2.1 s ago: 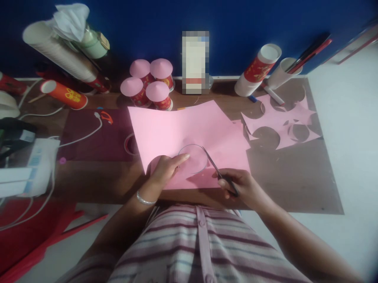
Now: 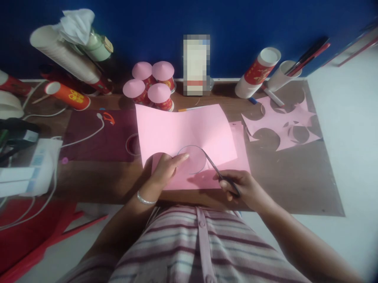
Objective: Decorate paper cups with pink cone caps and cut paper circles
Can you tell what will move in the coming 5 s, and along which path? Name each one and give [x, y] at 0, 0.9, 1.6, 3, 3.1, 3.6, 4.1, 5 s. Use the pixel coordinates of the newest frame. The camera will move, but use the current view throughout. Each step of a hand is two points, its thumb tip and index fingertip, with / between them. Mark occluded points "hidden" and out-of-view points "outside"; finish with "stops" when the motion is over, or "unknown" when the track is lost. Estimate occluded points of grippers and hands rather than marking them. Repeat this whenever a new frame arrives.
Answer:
pink paper sheet with a traced circle: [189, 139] [190, 139] [191, 140] [204, 142] [204, 142] [193, 142] [195, 142] [198, 144]
left hand: [189, 155]/[168, 167] [191, 158]/[170, 166] [190, 159]/[169, 167] [191, 157]/[178, 165] [191, 158]/[181, 164] [190, 158]/[173, 166] [193, 160]/[169, 167] [194, 160]/[171, 162]

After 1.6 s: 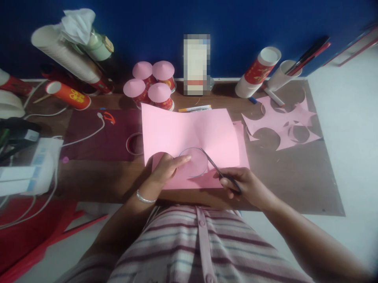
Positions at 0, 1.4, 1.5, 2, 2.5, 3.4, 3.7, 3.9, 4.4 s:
pink paper sheet with a traced circle: [191, 139] [204, 142] [204, 142] [193, 141] [195, 141] [198, 143] stops
left hand: [190, 158]/[169, 166] [191, 157]/[177, 164] [191, 157]/[181, 163] [190, 158]/[173, 166] [193, 159]/[169, 167] [194, 159]/[171, 161] [198, 164]/[167, 162] [199, 165]/[167, 161] [194, 164]/[167, 160]
right hand: [217, 179]/[213, 180] [218, 182]/[213, 181] [218, 181]/[212, 181] [219, 183]/[214, 182] [222, 183]/[217, 181] [222, 184]/[216, 185] stops

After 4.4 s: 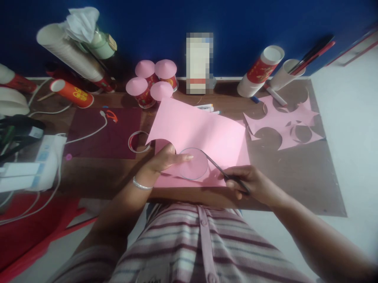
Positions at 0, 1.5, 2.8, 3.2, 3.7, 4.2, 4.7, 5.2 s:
left hand: [196, 162]/[168, 158] [194, 161]/[169, 157] [194, 159]/[176, 158] [195, 160]/[175, 159] [194, 160]/[174, 159] [194, 159]/[181, 159] [193, 162]/[169, 155] [192, 160]/[175, 157]
right hand: [222, 182]/[219, 184] [221, 178]/[215, 179] stops

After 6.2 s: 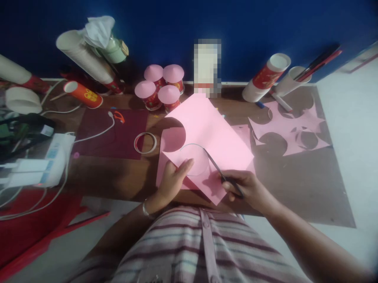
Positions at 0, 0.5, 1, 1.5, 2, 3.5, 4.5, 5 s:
left hand: [193, 162]/[192, 163] [193, 151]/[192, 154] [194, 150]/[194, 151] [195, 150]/[194, 151] [195, 150]/[193, 147] [194, 149]/[194, 148] [195, 150]/[193, 146] [195, 150]/[193, 149]
right hand: [220, 183]/[215, 181] [220, 183]/[213, 176] [217, 180]/[212, 174] [219, 178]/[213, 176] [219, 178]/[214, 176] [218, 176]/[211, 172] [219, 176]/[213, 175] [220, 176]/[214, 175]

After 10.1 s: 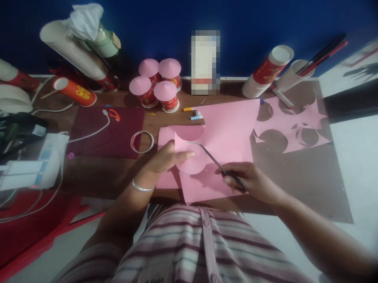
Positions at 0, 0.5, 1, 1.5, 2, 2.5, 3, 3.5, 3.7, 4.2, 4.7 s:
pink paper sheet with a traced circle: [220, 149] [220, 150] [221, 151] [223, 152] [223, 153] [223, 154] [223, 154] stops
left hand: [196, 155]/[198, 149] [195, 154]/[198, 149] [194, 150]/[193, 152] [197, 151]/[196, 151] [197, 149]/[196, 150] [198, 151]/[195, 152] [199, 151]/[186, 155] [198, 152]/[184, 156] [198, 152]/[189, 156] [197, 153]/[183, 155] [198, 156]/[183, 154]

